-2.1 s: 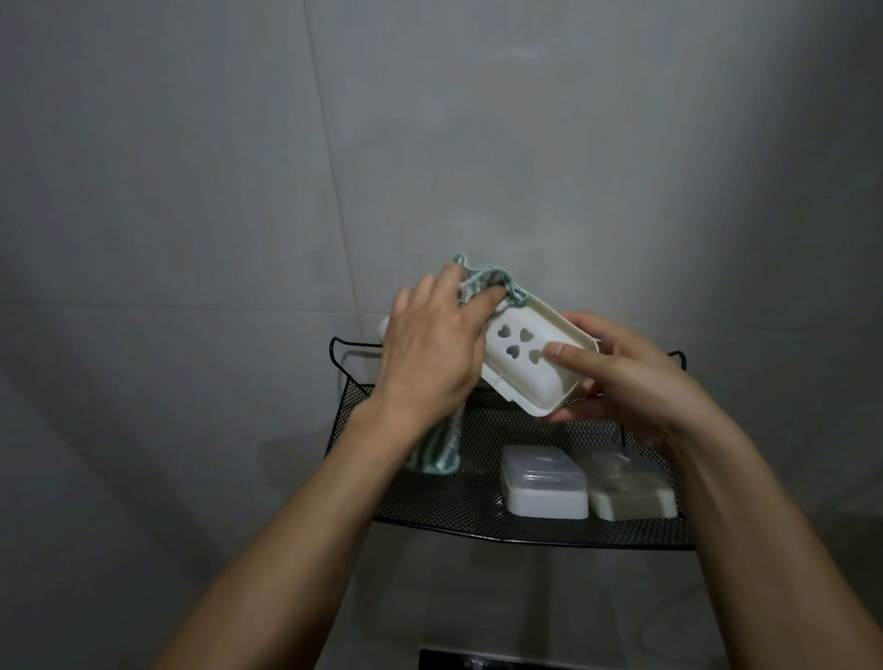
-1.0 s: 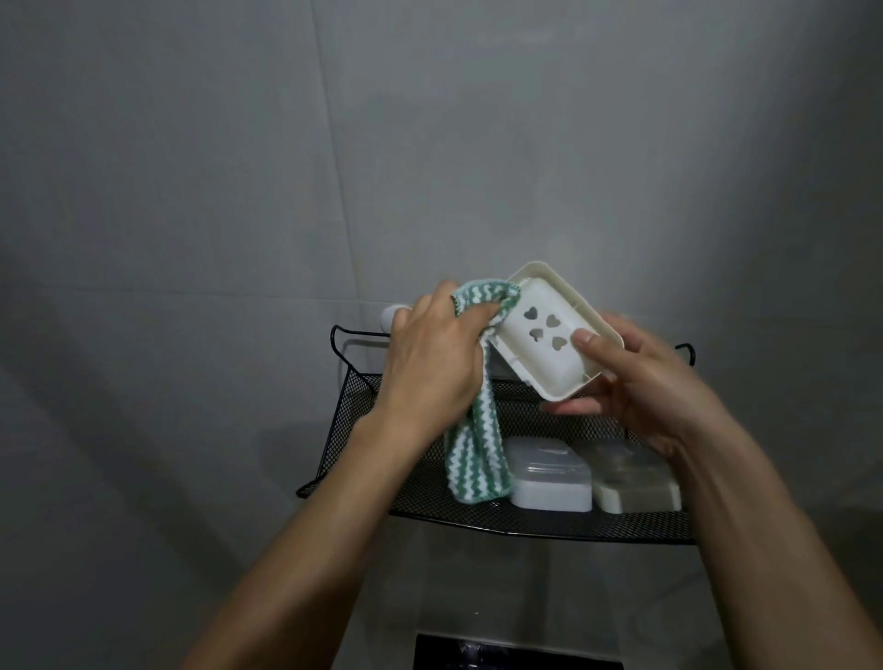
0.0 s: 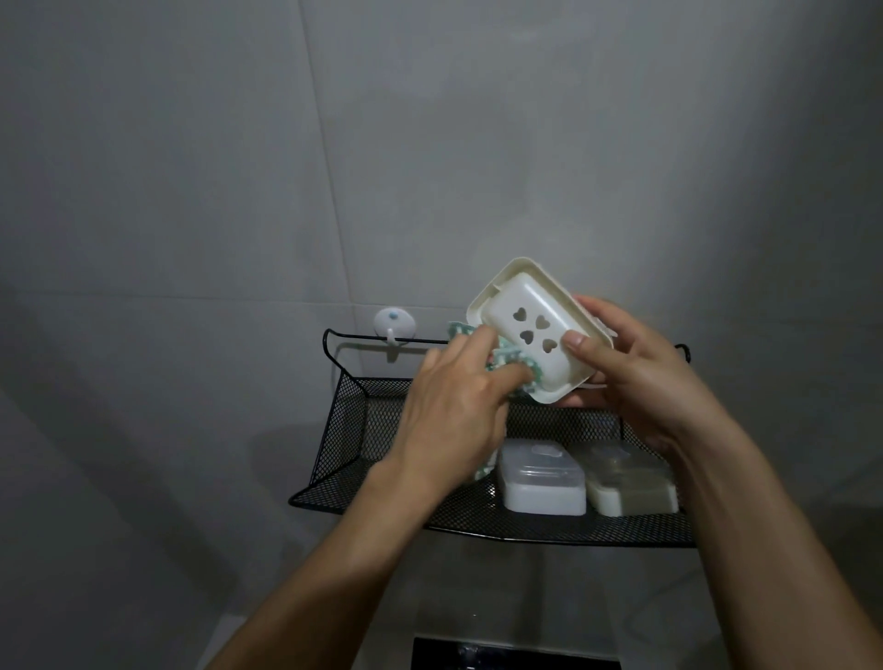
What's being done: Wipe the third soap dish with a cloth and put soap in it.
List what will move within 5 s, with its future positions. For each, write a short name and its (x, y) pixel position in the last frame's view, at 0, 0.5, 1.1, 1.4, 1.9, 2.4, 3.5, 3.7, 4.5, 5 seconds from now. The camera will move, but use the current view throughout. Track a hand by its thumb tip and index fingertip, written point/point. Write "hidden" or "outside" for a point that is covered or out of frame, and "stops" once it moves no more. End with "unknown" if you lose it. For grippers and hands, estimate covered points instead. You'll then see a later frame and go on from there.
white soap dish with clear hinged lid: (537, 330) (548, 346) (527, 364) (520, 370) (511, 364) (497, 377) (539, 364) (546, 366) (524, 360) (504, 362)
green and white zigzag cloth: (504, 362) (443, 419) (443, 456) (443, 456) (443, 456) (443, 456) (462, 465) (443, 432) (493, 368) (529, 393)
left hand: (503, 394)/(523, 371) (424, 376)/(445, 363) (462, 359)/(452, 324) (484, 398)/(462, 332) (466, 398)/(451, 325) (413, 284)/(438, 333) (444, 476)/(454, 455) (434, 432)/(430, 426) (512, 386)/(495, 376) (524, 412)/(544, 400)
right hand: (566, 338)/(560, 300) (567, 364)/(571, 310) (560, 390)/(535, 331) (557, 398)/(528, 333) (559, 394)/(545, 342) (545, 431)/(538, 348) (592, 389)/(577, 359) (600, 391)/(587, 360) (558, 381)/(553, 354) (545, 385)/(539, 363)

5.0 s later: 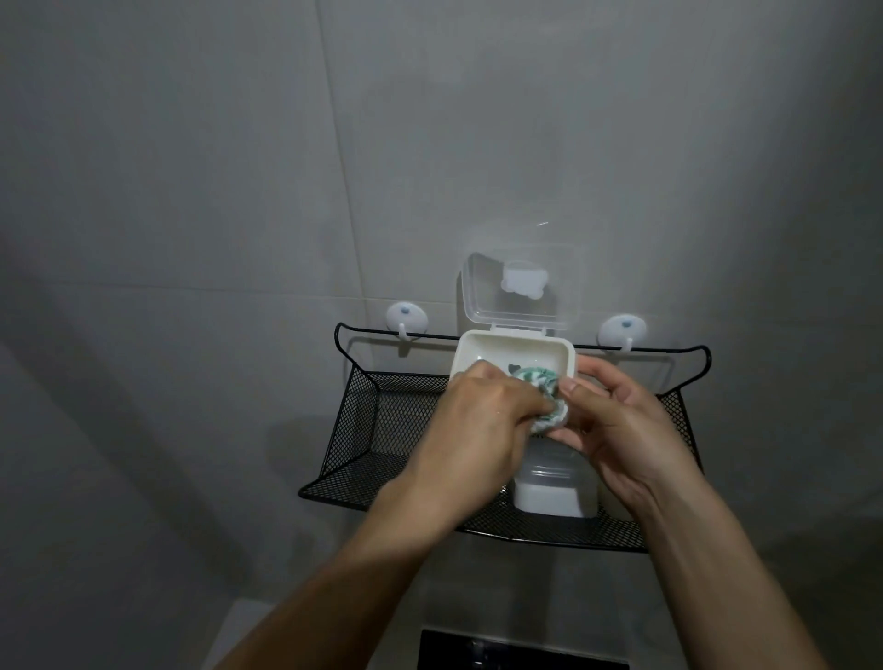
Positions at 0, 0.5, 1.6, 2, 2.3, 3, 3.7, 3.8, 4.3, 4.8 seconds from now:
white soap dish with clear hinged lid: (515, 359) (531, 361) (532, 369) (528, 363) (539, 348) (536, 342) (528, 339) (532, 341) (543, 372) (543, 365)
green and white zigzag cloth: (538, 392) (492, 418) (457, 413) (448, 363) (446, 388) (436, 367) (466, 375) (463, 381) (502, 388) (492, 394)
left hand: (534, 411)/(555, 399) (512, 408)/(512, 388) (457, 346)/(461, 332) (505, 364)/(502, 332) (553, 353)/(521, 318) (554, 350)/(511, 300) (595, 381)/(580, 351) (581, 388)/(575, 368) (498, 424)/(523, 405) (464, 415)/(501, 355)
right hand: (556, 384)/(551, 362) (571, 380)/(567, 361) (569, 398)/(579, 380) (536, 409)/(548, 387) (541, 396)/(555, 368) (553, 379)/(545, 346) (582, 362)/(556, 346) (589, 356)/(562, 347) (590, 369)/(577, 364) (594, 365)/(589, 365)

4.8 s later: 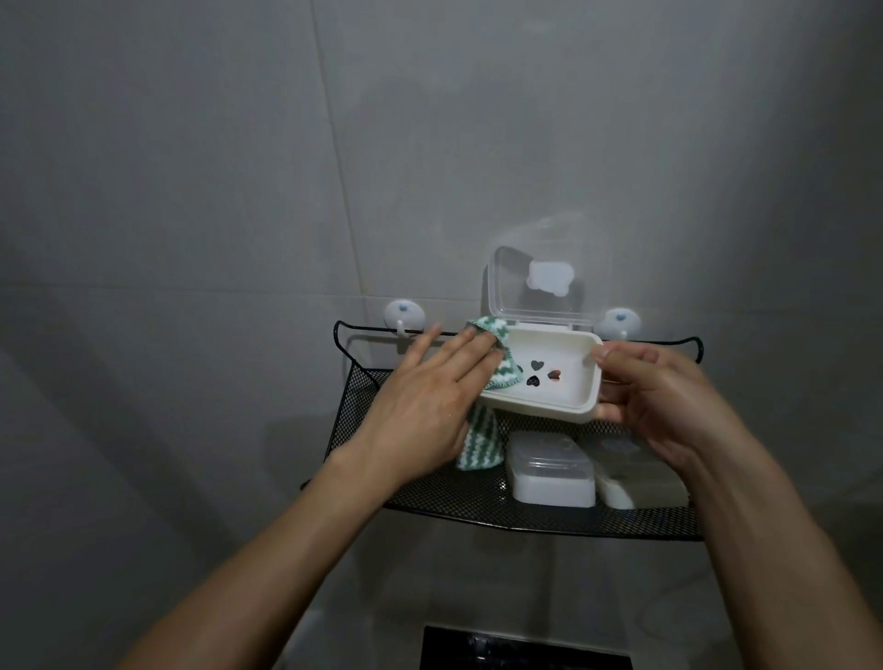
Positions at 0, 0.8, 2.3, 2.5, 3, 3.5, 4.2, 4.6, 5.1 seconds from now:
white soap dish with clear hinged lid: (539, 359) (517, 381) (551, 400) (557, 385) (542, 306) (564, 310) (557, 312) (529, 307) (535, 302)
green and white zigzag cloth: (490, 387) (491, 444) (429, 456) (429, 456) (429, 456) (447, 447) (434, 371) (492, 356) (513, 349)
left hand: (463, 410)/(498, 350) (503, 427)/(506, 415) (465, 315)/(461, 332) (438, 329)/(439, 343) (464, 393)/(464, 386) (440, 425)/(443, 399) (434, 336)/(422, 345) (491, 374)/(495, 365) (530, 385)/(561, 355)
right hand: (589, 358)/(584, 358) (565, 373)/(548, 372) (555, 330)/(543, 330) (596, 300)/(573, 310) (587, 358)/(565, 350) (596, 347)/(578, 336) (594, 345)/(577, 339) (562, 339)/(549, 337) (561, 340)/(548, 336)

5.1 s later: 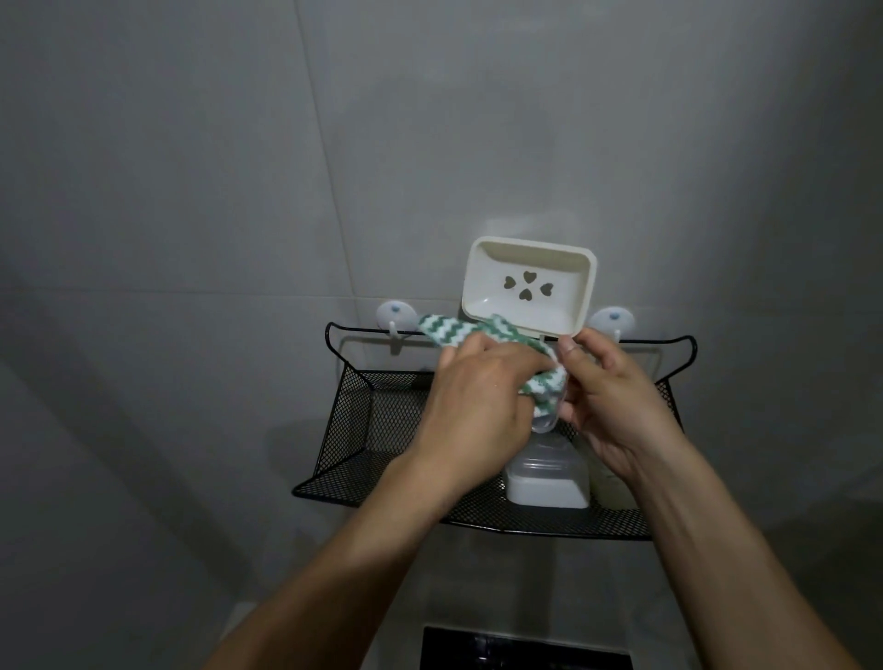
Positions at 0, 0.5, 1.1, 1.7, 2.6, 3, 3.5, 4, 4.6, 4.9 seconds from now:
white soap dish with clear hinged lid: (527, 301) (516, 298) (514, 298) (505, 305) (515, 309) (522, 305) (540, 309) (565, 290) (542, 299) (552, 290)
green and white zigzag cloth: (504, 349) (501, 355) (506, 357) (477, 357) (488, 368) (506, 360) (503, 406) (440, 396) (453, 390) (465, 411)
left hand: (521, 386)/(553, 354) (502, 373)/(507, 346) (515, 399)/(555, 406) (548, 410)/(550, 400) (490, 416)/(507, 403) (528, 413)/(524, 371) (506, 399)/(491, 389) (420, 359)/(421, 351) (469, 374)/(471, 350) (473, 378)/(467, 366)
right hand: (554, 339)/(540, 335) (545, 332)/(534, 336) (546, 338)/(530, 323) (532, 347)/(521, 338) (545, 345)/(537, 337) (548, 345)/(542, 335) (571, 345)/(564, 337) (592, 331)/(584, 325) (574, 338)/(564, 327) (581, 332)/(578, 326)

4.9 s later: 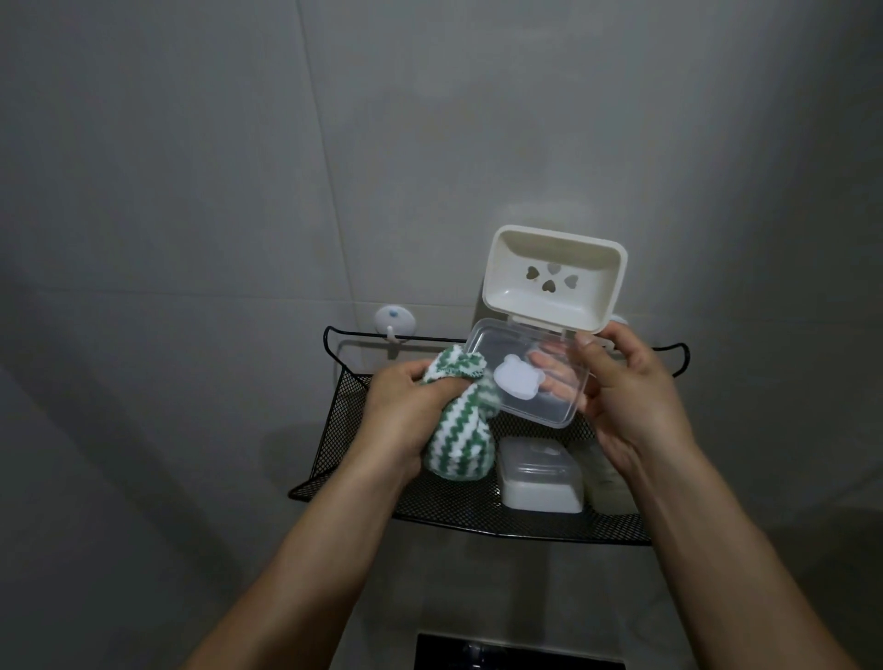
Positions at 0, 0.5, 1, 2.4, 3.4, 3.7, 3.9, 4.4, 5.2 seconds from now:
white soap dish with clear hinged lid: (548, 297) (558, 307) (563, 306) (508, 367) (295, 493) outside outside hidden hidden
green and white zigzag cloth: (461, 416) (443, 428) (450, 458) (437, 452) (437, 452) (437, 452) (437, 452) hidden hidden
left hand: (469, 383)/(463, 371) (462, 394)/(449, 383) (437, 459)/(454, 414) (398, 317)/(372, 291) (215, 593)/(175, 484) outside outside unknown
right hand: (575, 338)/(573, 332) (584, 348)/(581, 339) (587, 346)/(584, 343) (546, 383)/(541, 377) (358, 462)/(315, 386) (239, 614)/(150, 539) outside unknown

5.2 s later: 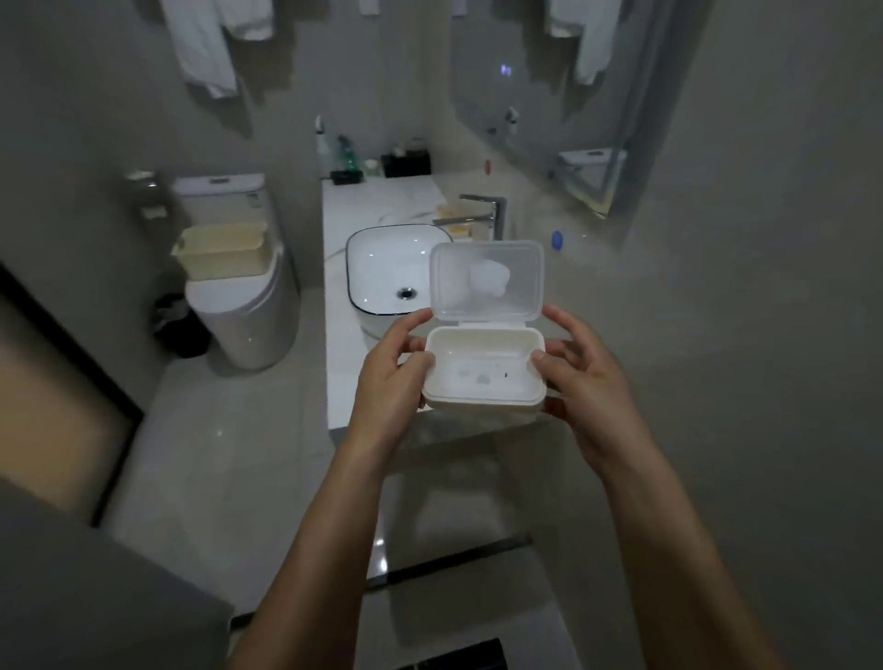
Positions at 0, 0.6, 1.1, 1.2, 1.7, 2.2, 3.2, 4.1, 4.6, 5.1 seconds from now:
white soap dish with clear hinged lid: (484, 355) (284, 361) (170, 313) (159, 305) (105, 236) (137, 212) (185, 230) (217, 274) stops
left hand: (425, 359)/(438, 311) (241, 391)/(236, 343) (137, 344)/(136, 303) (129, 333)/(126, 295) (76, 260)/(69, 229) (117, 232)/(113, 212) (173, 244)/(178, 235) (208, 285)/(212, 281) (203, 287)/(207, 283) (194, 237)/(195, 234)
right hand: (533, 354)/(539, 305) (335, 356)/(322, 311) (228, 317)/(219, 281) (215, 309)/(206, 273) (150, 242)/(139, 219) (171, 218)/(161, 198) (207, 240)/(210, 232) (234, 283)/(235, 276) (242, 279)/(247, 276) (231, 228)/(231, 226)

